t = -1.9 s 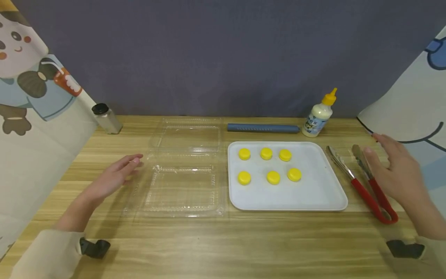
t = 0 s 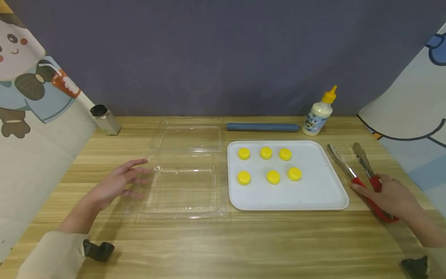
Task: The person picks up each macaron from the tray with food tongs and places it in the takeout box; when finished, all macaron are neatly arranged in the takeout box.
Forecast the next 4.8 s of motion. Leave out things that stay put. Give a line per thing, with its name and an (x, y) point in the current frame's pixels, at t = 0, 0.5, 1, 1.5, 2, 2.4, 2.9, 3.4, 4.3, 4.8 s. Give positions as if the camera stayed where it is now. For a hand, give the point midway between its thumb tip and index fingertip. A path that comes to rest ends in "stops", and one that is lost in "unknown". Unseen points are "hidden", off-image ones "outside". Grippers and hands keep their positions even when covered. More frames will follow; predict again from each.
red-handled metal tongs: (364, 181) (366, 178) (370, 160) (370, 159) (357, 166) (344, 173) (336, 175) (334, 173) (291, 151) (233, 157)
yellow macaron: (295, 174) (295, 174) (295, 174) (295, 174) (295, 174) (295, 174) (294, 173) (294, 171) (250, 148) (198, 159)
right hand: (374, 181) (377, 180) (390, 171) (388, 163) (374, 170) (357, 176) (350, 177) (347, 176) (305, 154) (242, 159)

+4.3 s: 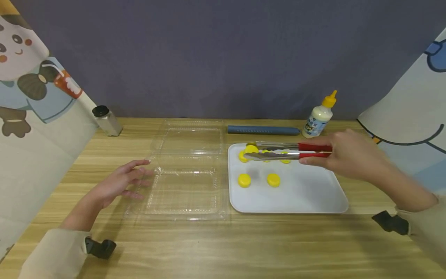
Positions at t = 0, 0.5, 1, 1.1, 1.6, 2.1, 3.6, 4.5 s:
red-handled metal tongs: (293, 152) (234, 158) (198, 168) (194, 171) (185, 172) (194, 166) (313, 183) (312, 185)
yellow macaron: (251, 150) (199, 161) (172, 174) (168, 176) (162, 177) stops
right hand: (305, 157) (243, 161) (207, 172) (202, 174) (197, 178) (202, 168) (324, 189) (323, 191)

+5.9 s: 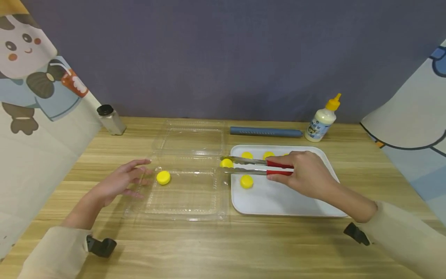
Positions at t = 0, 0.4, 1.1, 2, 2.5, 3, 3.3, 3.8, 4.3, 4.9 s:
red-handled metal tongs: (262, 167) (247, 163) (216, 170) (205, 174) (211, 173) (220, 170) (236, 162) (270, 168) (280, 173) (282, 182)
yellow macaron: (226, 164) (212, 163) (188, 172) (179, 178) (185, 179) stops
right hand: (271, 171) (255, 166) (224, 173) (212, 176) (219, 176) (228, 172) (244, 165) (279, 171) (291, 178) (292, 186)

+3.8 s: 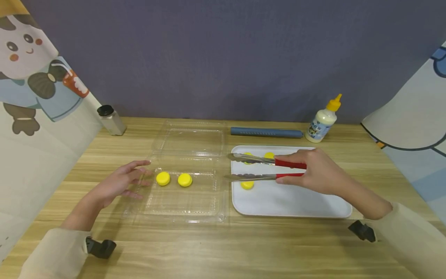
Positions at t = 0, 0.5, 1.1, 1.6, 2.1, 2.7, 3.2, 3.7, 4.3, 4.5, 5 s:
red-handled metal tongs: (270, 169) (280, 173) (282, 183) (284, 183) (280, 172) (249, 169) (231, 171) (225, 172) (225, 170) (233, 165) (263, 158)
yellow macaron: (247, 183) (247, 183) (247, 183) (248, 181) (241, 170) (212, 170) (201, 175) (202, 179) stops
right hand: (279, 171) (291, 179) (292, 187) (294, 188) (290, 177) (258, 172) (239, 175) (236, 178) (234, 172) (241, 168) (272, 161)

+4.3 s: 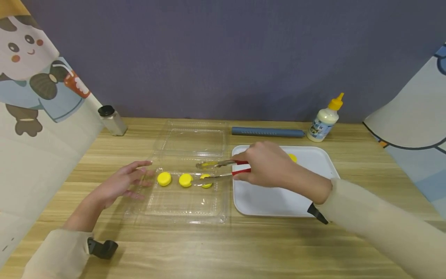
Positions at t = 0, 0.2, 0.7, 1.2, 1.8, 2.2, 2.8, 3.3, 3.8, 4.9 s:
red-handled metal tongs: (226, 170) (234, 165) (265, 158) (307, 152) (326, 157) (325, 161) (323, 161) (325, 159) (305, 156) (213, 181)
yellow macaron: (293, 158) (293, 158) (293, 158) (293, 158) (293, 158) (293, 158) (290, 156) (290, 151) (266, 149) (179, 184)
right hand: (236, 172) (243, 168) (274, 161) (319, 155) (338, 161) (336, 165) (334, 166) (335, 164) (317, 161) (222, 183)

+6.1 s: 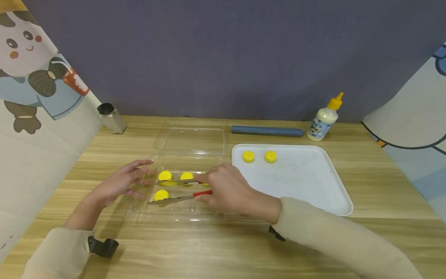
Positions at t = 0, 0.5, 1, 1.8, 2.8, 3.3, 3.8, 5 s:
red-handled metal tongs: (187, 189) (224, 168) (281, 155) (307, 155) (303, 157) stops
right hand: (197, 192) (231, 171) (292, 158) (317, 158) (314, 161) stops

